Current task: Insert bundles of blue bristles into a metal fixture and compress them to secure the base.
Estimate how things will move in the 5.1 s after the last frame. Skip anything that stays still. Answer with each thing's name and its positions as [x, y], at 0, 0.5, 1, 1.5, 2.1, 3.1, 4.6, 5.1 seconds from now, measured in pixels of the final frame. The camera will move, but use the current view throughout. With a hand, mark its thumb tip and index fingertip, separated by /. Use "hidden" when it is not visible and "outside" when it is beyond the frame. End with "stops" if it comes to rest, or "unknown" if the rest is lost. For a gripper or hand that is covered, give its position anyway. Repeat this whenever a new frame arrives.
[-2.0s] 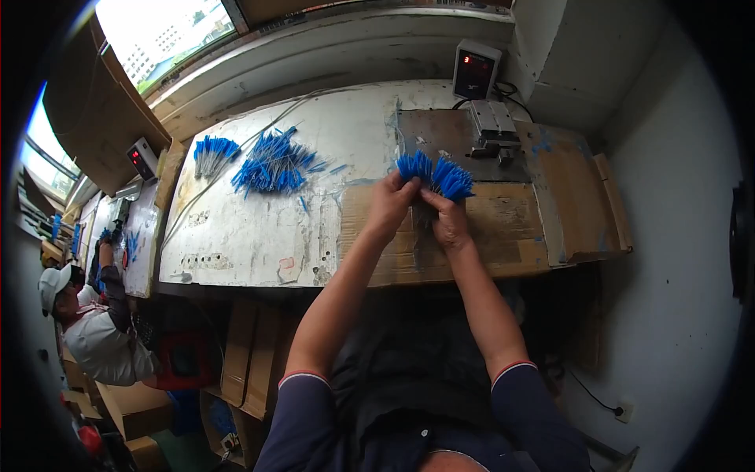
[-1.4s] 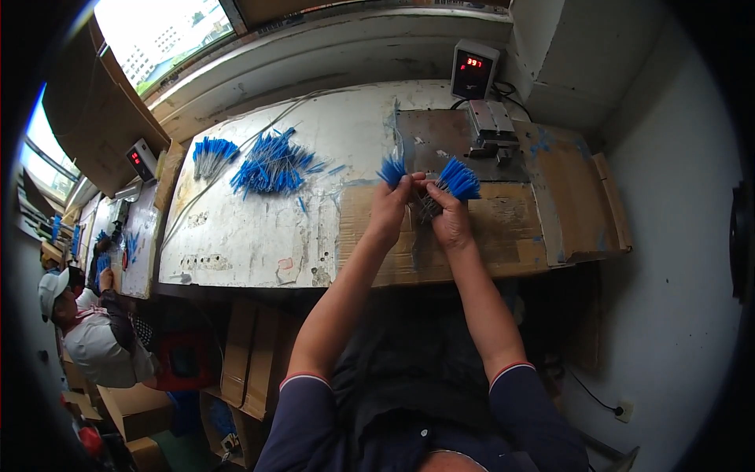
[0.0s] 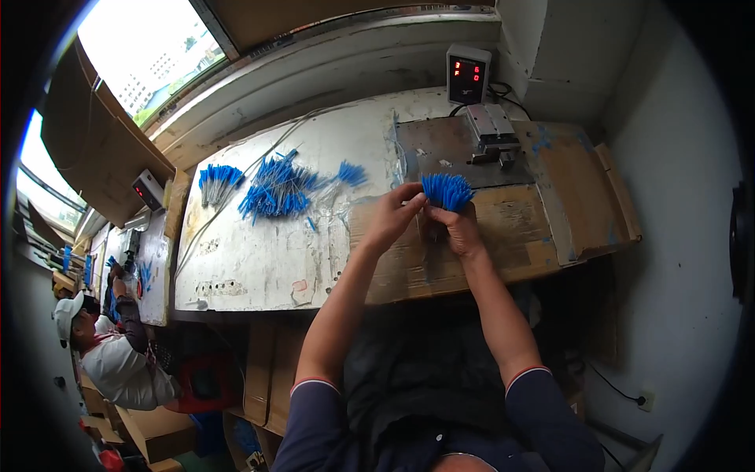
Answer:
bundle of blue bristles: [445, 196] [452, 195] [456, 195] [449, 197] [450, 196] [463, 198] [523, 165] [528, 169]
left hand: [417, 194]/[417, 188] [429, 193]/[429, 183] [428, 191]/[429, 186] [428, 195]/[425, 186] [420, 198]/[424, 190] [426, 192]/[441, 188] [464, 157]/[461, 151] [479, 168]/[476, 164]
right hand: [433, 204]/[434, 196] [432, 205]/[432, 194] [439, 205]/[437, 194] [428, 213]/[427, 196] [431, 205]/[427, 200] [437, 211]/[442, 197] [507, 175]/[512, 173] [512, 174]/[515, 172]

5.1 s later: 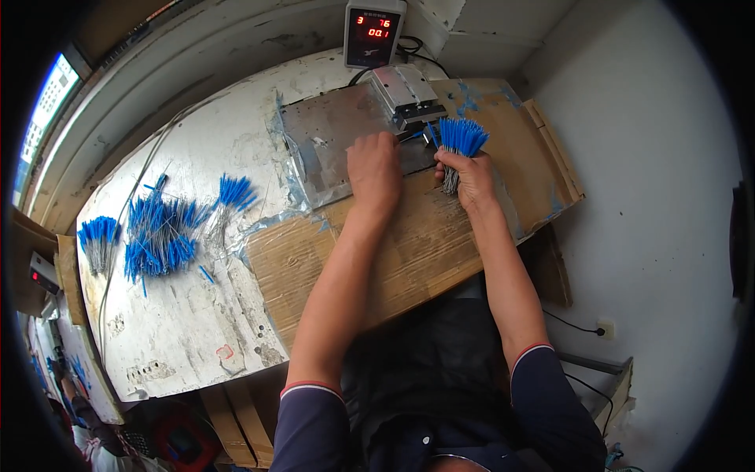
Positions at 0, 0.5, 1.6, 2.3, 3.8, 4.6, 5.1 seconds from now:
small bunch of blue bristles: hidden hidden [401, 115] [417, 135] [417, 127] [405, 114] [402, 114]
left hand: [396, 148]/[392, 144] [390, 149]/[391, 143] [382, 138]/[375, 132] [398, 147]/[395, 144] [393, 143]/[392, 142] [388, 142]/[386, 140] [385, 134]/[382, 132]

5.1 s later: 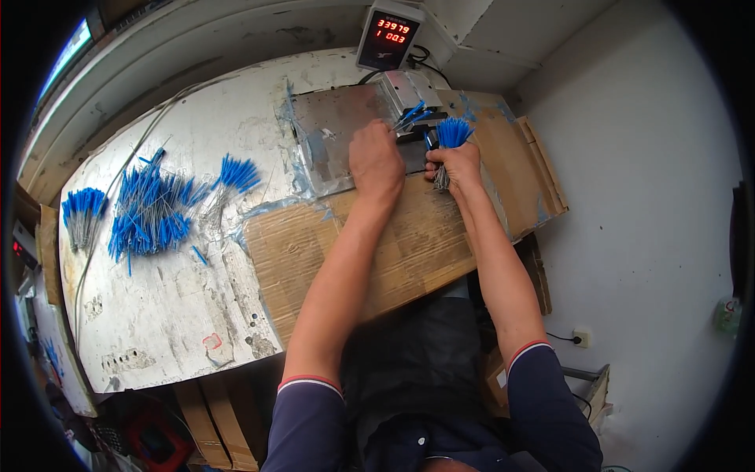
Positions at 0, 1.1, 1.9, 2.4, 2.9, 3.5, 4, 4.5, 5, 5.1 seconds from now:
bundle of blue bristles: [452, 140] [462, 156] [454, 143] [457, 153] [455, 150] [454, 142] [460, 151] [453, 153] [448, 141] [447, 140]
small bunch of blue bristles: [412, 116] [421, 129] [413, 115] [421, 124] [413, 118] [411, 116] [423, 127] [423, 131] [409, 113] [409, 113]
left hand: [394, 133]/[391, 131] [399, 146]/[397, 145] [395, 135]/[392, 132] [402, 142]/[398, 142] [395, 140]/[390, 141] [396, 133]/[391, 133] [404, 143]/[399, 143] [400, 146]/[397, 145] [394, 135]/[390, 136] [394, 132]/[390, 133]

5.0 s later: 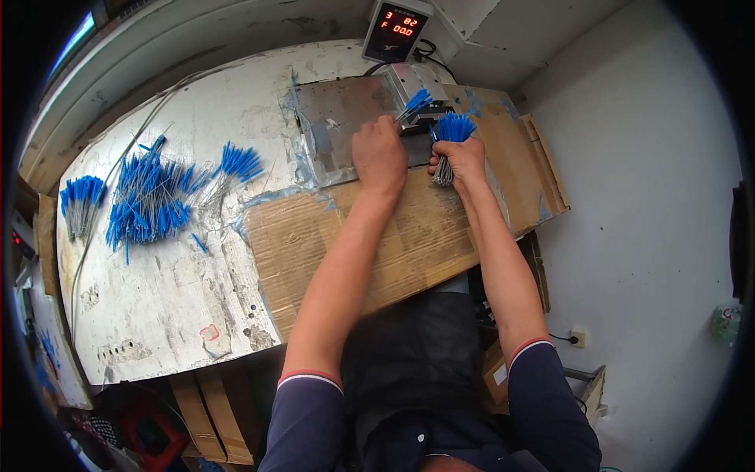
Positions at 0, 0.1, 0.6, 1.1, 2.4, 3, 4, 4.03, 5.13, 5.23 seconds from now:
bundle of blue bristles: [452, 135] [451, 134] [461, 144] [462, 148] [459, 143] [462, 146] [458, 139] [459, 139] [452, 142] [452, 139]
small bunch of blue bristles: [414, 105] [414, 105] [426, 118] [428, 124] [424, 117] [430, 126] [416, 104] stops
left hand: [398, 127]/[394, 128] [398, 124]/[394, 125] [406, 134]/[402, 135] [405, 140]/[401, 138] [405, 133]/[399, 133] [403, 144]/[403, 139] [400, 126]/[395, 127] stops

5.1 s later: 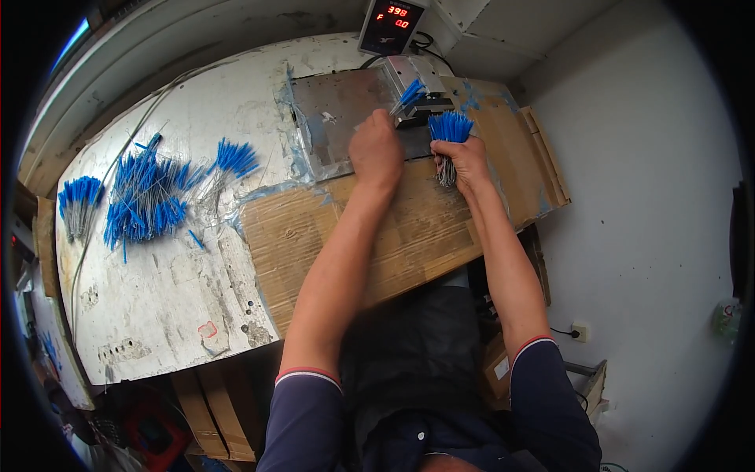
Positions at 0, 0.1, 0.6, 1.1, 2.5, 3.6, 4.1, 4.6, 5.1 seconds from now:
small bunch of blue bristles: [409, 94] [409, 94] [412, 98] [424, 113] [421, 105] [412, 102] [413, 103] [425, 112] [424, 112]
left hand: [392, 121]/[386, 121] [392, 120]/[385, 120] [393, 119]/[389, 119] [397, 134]/[399, 129] [394, 124]/[392, 121] [389, 129]/[388, 127] [392, 121]/[391, 121] [402, 130]/[398, 130] [396, 135]/[396, 130]

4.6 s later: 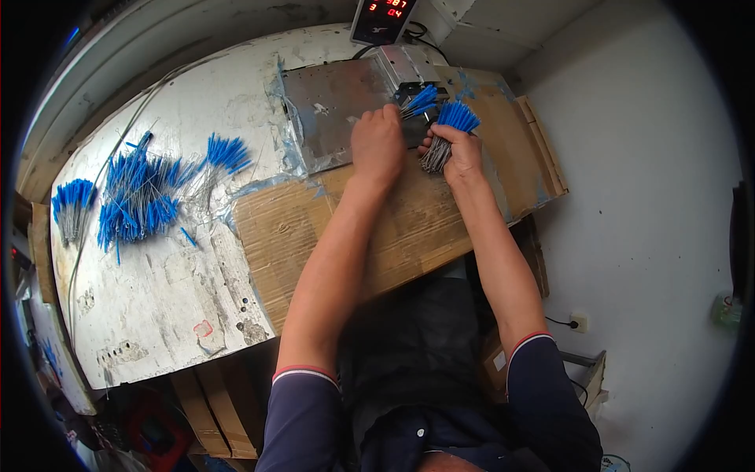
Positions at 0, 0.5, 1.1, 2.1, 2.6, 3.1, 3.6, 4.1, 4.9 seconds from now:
small bunch of blue bristles: [420, 101] [419, 102] [403, 88] [421, 102] [402, 87] [392, 83] [403, 87] [416, 100] [404, 90]
left hand: [396, 120]/[393, 120] [391, 125]/[390, 120] [383, 114]/[382, 113] [396, 120]/[395, 119] [387, 114]/[382, 113] [384, 109]/[377, 109] [391, 109]/[385, 108] [393, 121]/[393, 118] [382, 121]/[383, 114]

